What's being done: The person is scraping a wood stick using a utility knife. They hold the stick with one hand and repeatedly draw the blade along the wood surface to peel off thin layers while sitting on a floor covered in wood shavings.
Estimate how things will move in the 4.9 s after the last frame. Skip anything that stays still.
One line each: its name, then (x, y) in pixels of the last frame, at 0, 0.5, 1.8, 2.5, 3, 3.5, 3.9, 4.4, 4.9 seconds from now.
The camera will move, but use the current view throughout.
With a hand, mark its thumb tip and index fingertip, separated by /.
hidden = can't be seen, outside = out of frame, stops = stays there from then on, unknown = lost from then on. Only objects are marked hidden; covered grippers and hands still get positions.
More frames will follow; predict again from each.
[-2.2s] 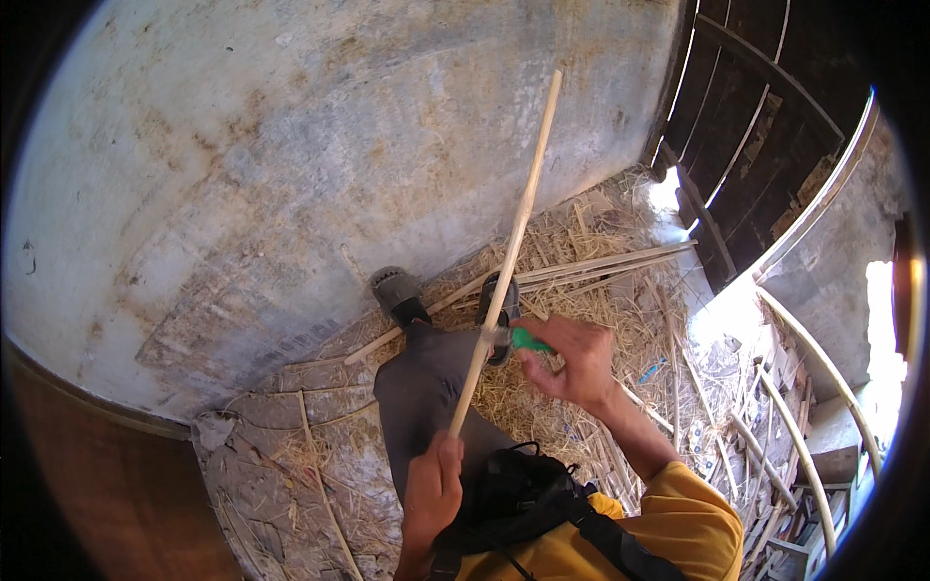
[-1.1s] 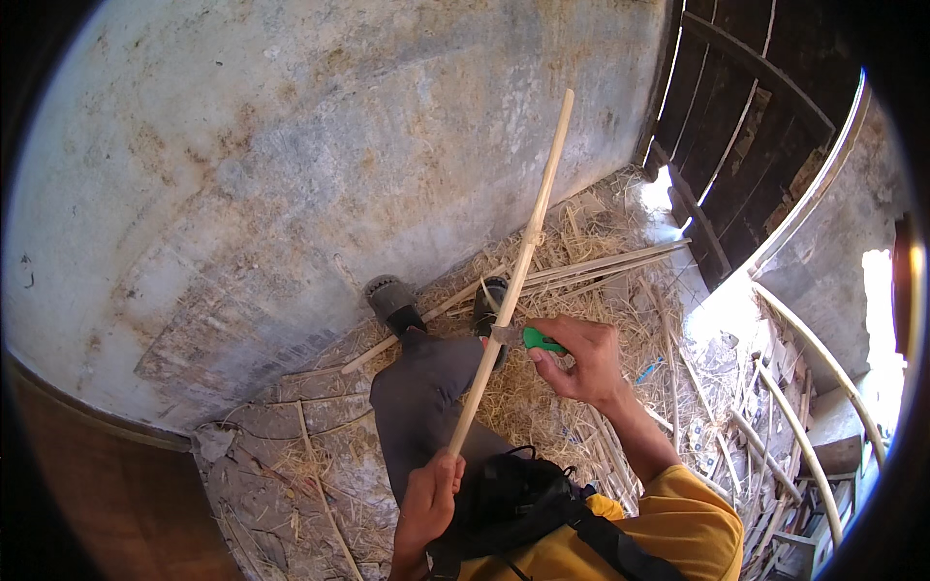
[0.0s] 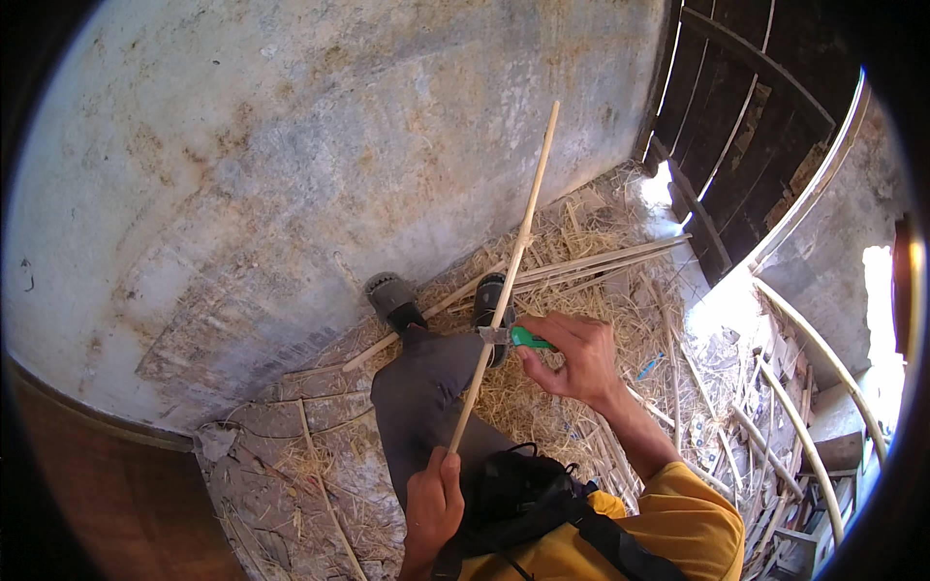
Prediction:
long flat wooden stick: (506, 293) (513, 321) (504, 278) (491, 275) (502, 274) (488, 276) (505, 268) (498, 271) (496, 277)
green utility knife: (526, 338) (609, 255) (512, 376) (499, 385) (505, 386) (558, 314) (503, 389) (497, 384) (497, 376)
left hand: (453, 453)/(454, 469) (449, 482)/(458, 499) (452, 442)/(449, 450) (453, 435)/(443, 437) (456, 439)/(450, 449) (447, 451)/(454, 468) (459, 443)/(457, 460) (451, 444)/(455, 461) (448, 444)/(454, 460)
right hand: (523, 349)/(521, 327) (600, 253)/(602, 245) (509, 386)/(498, 361) (501, 396)/(483, 365) (506, 396)/(490, 366) (547, 324)/(541, 299) (509, 398)/(492, 372) (502, 392)/(489, 367) (502, 385)/(489, 360)

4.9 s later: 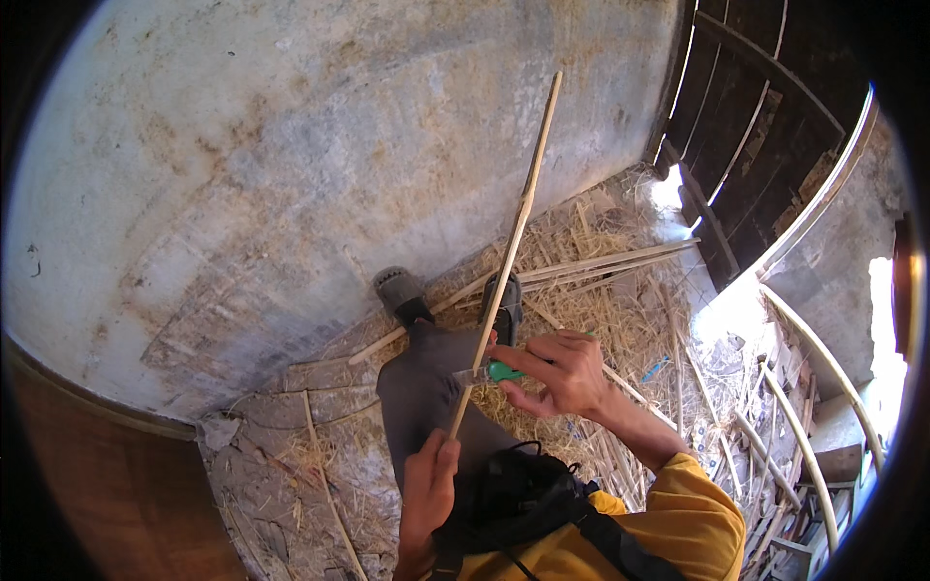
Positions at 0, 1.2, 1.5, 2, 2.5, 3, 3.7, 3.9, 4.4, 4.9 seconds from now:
long flat wooden stick: (504, 275) (507, 272) (506, 275) (508, 300) (505, 306) (522, 312) stops
green utility knife: (503, 372) (499, 396) (514, 366) (554, 301) (554, 291) (565, 289) (586, 291) (592, 291) (582, 295) (622, 280)
left hand: (451, 438)/(457, 455) (445, 446)/(453, 464) (447, 448)/(453, 464) (447, 456)/(452, 475) (447, 462)/(448, 480) (445, 455)/(466, 473) (457, 451)/(460, 451) (459, 450)/(460, 449) (458, 451)/(462, 452) (449, 448)/(466, 462)
right hand: (507, 382)/(495, 356) (504, 403)/(488, 376) (517, 375)/(504, 346) (549, 308)/(548, 283) (550, 298)/(548, 274) (568, 294)/(552, 293) (551, 284)/(557, 274) (556, 287)/(562, 279) (561, 291)/(565, 282) (597, 275)/(592, 277)

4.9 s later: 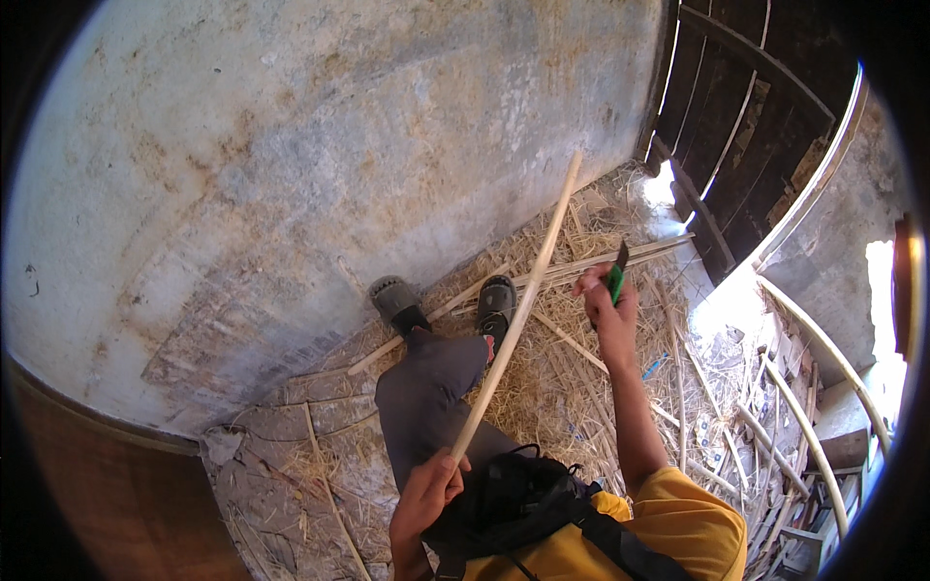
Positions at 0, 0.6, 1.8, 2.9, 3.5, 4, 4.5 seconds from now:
long flat wooden stick: (519, 322) (501, 298) (498, 264) (513, 278) (468, 272) (482, 272) (494, 308)
green utility knife: (615, 279) (646, 319) (515, 387) (581, 249) (514, 386) (501, 357) (529, 288)
left hand: (449, 455)/(467, 468) (433, 445)/(459, 466) (455, 430)/(466, 458) (460, 459)/(464, 475) (439, 439)/(450, 469) (450, 445)/(456, 459) (457, 456)/(460, 469)
right hand: (589, 276)/(584, 278) (644, 329)/(652, 304) (511, 398)/(503, 373) (575, 254)/(581, 240) (515, 394)/(507, 374) (500, 369)/(492, 340) (521, 293)/(519, 270)

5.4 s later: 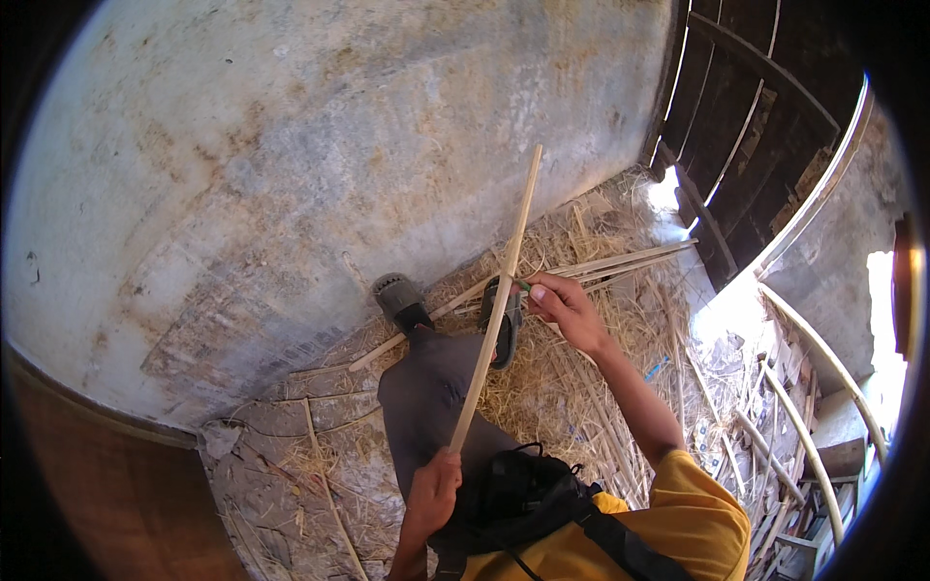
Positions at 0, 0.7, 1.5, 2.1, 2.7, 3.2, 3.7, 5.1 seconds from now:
long flat wooden stick: (497, 312) (504, 273) (519, 292) (492, 271) (491, 294) (498, 299) (487, 280) (487, 277)
green utility knife: (529, 289) (502, 393) (576, 254) (504, 380) (538, 301) (554, 284) (497, 387) (499, 378)
left hand: (451, 453)/(454, 475) (459, 436)/(461, 464) (450, 471)/(459, 497) (447, 447)/(454, 474) (454, 458)/(459, 477) (454, 461)/(459, 478) (453, 442)/(452, 452) (449, 435)/(448, 452)
right hand: (528, 293)/(515, 290) (500, 405)/(494, 380) (563, 273)/(564, 249) (506, 390)/(492, 361) (533, 314)/(526, 280) (539, 296)/(534, 268) (500, 398)/(491, 374) (502, 386)/(495, 365)

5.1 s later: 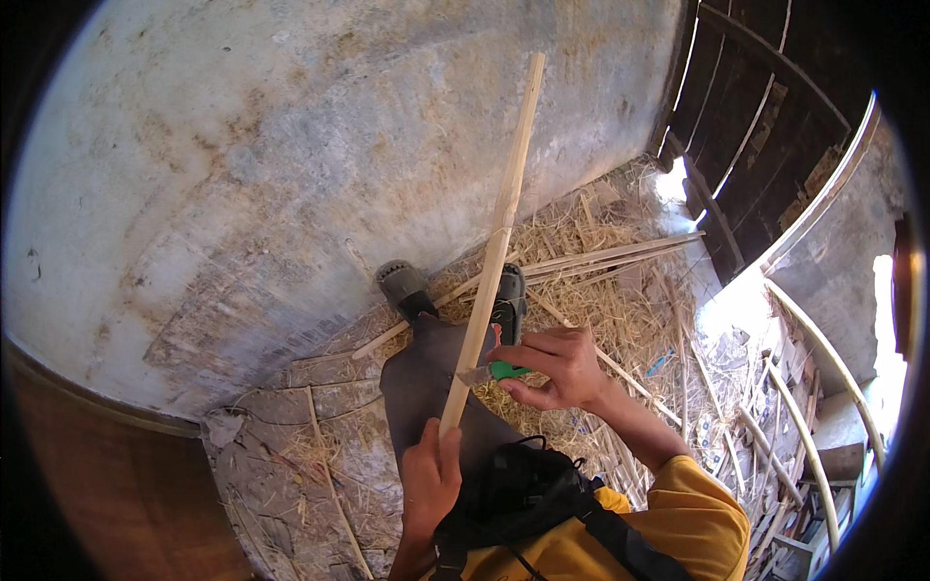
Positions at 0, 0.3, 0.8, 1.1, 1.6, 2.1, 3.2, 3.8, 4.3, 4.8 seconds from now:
long flat wooden stick: (493, 266) (492, 262) (504, 291) (485, 277) (494, 267) (488, 272) (515, 279) (536, 279) (530, 278) (556, 281)
green utility knife: (503, 370) (507, 361) (556, 268) (513, 354) (503, 371) (509, 349) (538, 359) (605, 282) (577, 296) (597, 270)
left hand: (451, 428)/(449, 444) (458, 430)/(452, 437) (459, 442)/(454, 450) (449, 431)/(447, 445) (456, 429)/(453, 440) (457, 445)/(457, 455) (481, 429)/(481, 430) (489, 430)/(491, 431) (486, 431)/(490, 432) (483, 440)/(494, 446)
right hand: (506, 379)/(499, 357) (507, 371)/(498, 350) (544, 281)/(546, 259) (511, 363)/(504, 339) (504, 378)/(493, 348) (517, 348)/(510, 316) (504, 365)/(496, 354) (573, 271)/(592, 220) (547, 285)/(551, 267) (576, 279)/(562, 278)

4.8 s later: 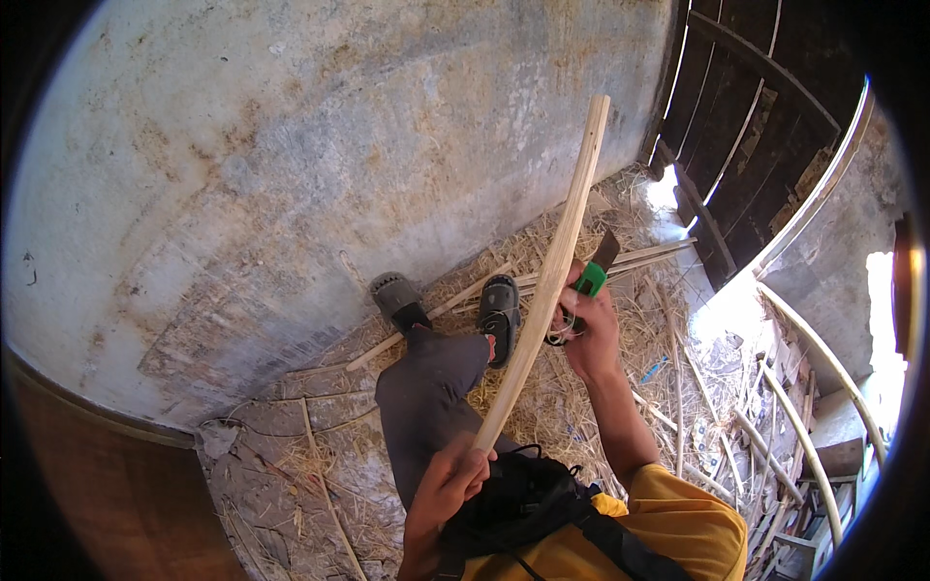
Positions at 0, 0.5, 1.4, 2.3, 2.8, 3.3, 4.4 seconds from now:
long flat wooden stick: (549, 290) (473, 285) (510, 294) (489, 291) (504, 321) (494, 302) (498, 318)
green utility knife: (590, 279) (648, 276) (541, 361) (507, 376) (567, 283) (512, 365) (507, 359)
left hand: (479, 449)/(491, 454) (453, 439)/(464, 449) (472, 428)/(472, 431) (462, 425)/(461, 430) (471, 453)/(469, 462) (464, 437)/(462, 439) (464, 440)/(460, 438)
right hand: (569, 288)/(555, 287) (622, 273)/(616, 264) (536, 371)/(530, 341) (510, 385)/(497, 355) (559, 293)/(558, 267) (512, 376)/(500, 348) (505, 369)/(504, 343)

